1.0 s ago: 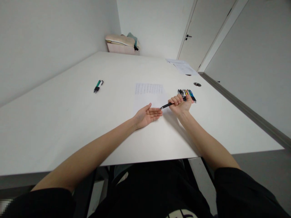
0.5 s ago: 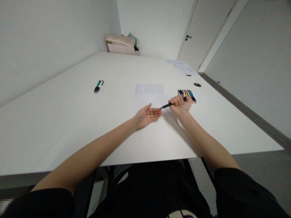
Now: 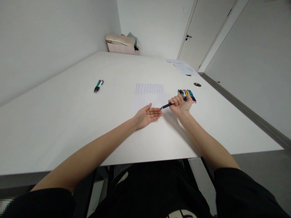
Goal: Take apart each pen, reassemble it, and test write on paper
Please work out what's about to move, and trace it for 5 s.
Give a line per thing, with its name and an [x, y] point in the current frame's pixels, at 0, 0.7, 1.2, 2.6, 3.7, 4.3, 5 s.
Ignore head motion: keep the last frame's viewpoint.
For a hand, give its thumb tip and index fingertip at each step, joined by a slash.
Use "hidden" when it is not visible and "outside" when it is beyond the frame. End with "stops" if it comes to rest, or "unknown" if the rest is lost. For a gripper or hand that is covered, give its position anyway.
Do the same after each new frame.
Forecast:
black click pen: [172, 104] [172, 104] [172, 104] [169, 101] [175, 100] [175, 98] [164, 84]
left hand: [152, 104]/[160, 110] [152, 104]/[159, 110] [152, 104]/[159, 109] [158, 108]/[157, 110] [154, 108]/[154, 110] [151, 112]/[151, 109] [151, 113]/[150, 109]
right hand: [187, 94]/[183, 102] [187, 94]/[183, 102] [188, 93]/[183, 102] [177, 90]/[178, 98] [162, 104]/[166, 105] [164, 101]/[167, 102] [154, 89]/[157, 89]

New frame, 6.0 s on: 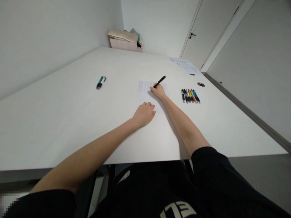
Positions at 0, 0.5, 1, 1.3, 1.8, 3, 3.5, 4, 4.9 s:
black click pen: [158, 84] [158, 84] [159, 83] [158, 83] [158, 83] [158, 83] [170, 84] [175, 100] [172, 101]
right hand: [152, 88]/[152, 90] [152, 88]/[152, 89] [153, 87]/[153, 89] [152, 88]/[153, 89] [153, 88]/[153, 89] [153, 87]/[154, 88] [159, 84]/[162, 86] [166, 97]/[170, 100] [162, 97]/[164, 102]

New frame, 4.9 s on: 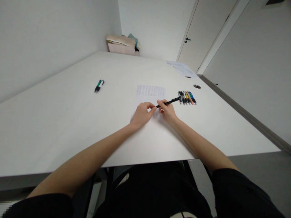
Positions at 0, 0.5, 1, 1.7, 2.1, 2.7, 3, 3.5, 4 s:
black click pen: [168, 103] [170, 104] [171, 104] [171, 105] [171, 105] [171, 102] [166, 95] [165, 97] [167, 93]
left hand: [156, 108]/[155, 109] [157, 109]/[157, 112] [153, 107]/[158, 111] [153, 107]/[158, 111] [154, 107]/[158, 111] [161, 113]/[159, 114] [158, 108]/[156, 110] [158, 109]/[156, 112] [154, 106]/[153, 112]
right hand: [159, 100]/[161, 104] [184, 95]/[178, 100] [185, 96]/[181, 102] [183, 96]/[181, 103] [185, 95]/[181, 102] [177, 92]/[172, 94] [166, 98]/[165, 95] [162, 100]/[164, 98] [165, 95]/[167, 93]

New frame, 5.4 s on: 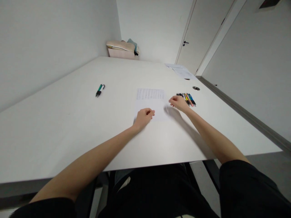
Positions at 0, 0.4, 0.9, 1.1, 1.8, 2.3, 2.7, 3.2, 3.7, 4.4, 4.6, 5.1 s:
white pen with black grip: [101, 91] [101, 91] [101, 91] [101, 91] [104, 88] [113, 90] [154, 89] [161, 105] [159, 106] [160, 108] stops
left hand: [154, 111]/[153, 116] [154, 111]/[153, 116] [136, 101]/[136, 103] [112, 95]/[112, 93] [101, 94]/[99, 93] [106, 92]/[107, 92] [141, 96]/[141, 94] [148, 106]/[147, 104] [146, 108]/[146, 105] [148, 107]/[148, 106] [150, 108]/[151, 108] [150, 110]/[151, 106]
right hand: [170, 101]/[170, 103] [169, 111]/[170, 112] [168, 111]/[169, 112] [168, 111]/[169, 112] [168, 111]/[169, 112] [168, 111]/[169, 111] [167, 109]/[168, 110] [167, 108]/[166, 104] [169, 105]/[169, 104] [163, 110]/[164, 104] [160, 111]/[159, 105] [160, 110]/[159, 108]

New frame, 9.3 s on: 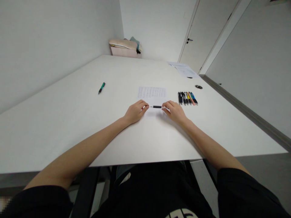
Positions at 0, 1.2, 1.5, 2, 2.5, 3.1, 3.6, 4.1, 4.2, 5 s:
white pen with black grip: [163, 107] [164, 105] [165, 106] [163, 107] [160, 109] [163, 107] [169, 105] [174, 102] [174, 102] [172, 106]
small silver pen tip cone: [146, 107] [138, 116] stops
left hand: [148, 107]/[149, 107] [136, 116]/[138, 116] [135, 116]/[138, 117] [140, 108]/[141, 107] [148, 111]/[148, 109] [145, 107]/[145, 108] [142, 105]/[142, 106] [140, 104]/[140, 104] [141, 104]/[141, 105] [145, 107]/[145, 107]
right hand: [163, 109]/[162, 107] [165, 108]/[164, 106] [165, 108]/[164, 106] [164, 108]/[163, 107] [160, 111]/[158, 109] [164, 109]/[162, 108] [169, 107]/[168, 106] [172, 104]/[172, 99] [172, 103]/[172, 98] [165, 105]/[166, 107]

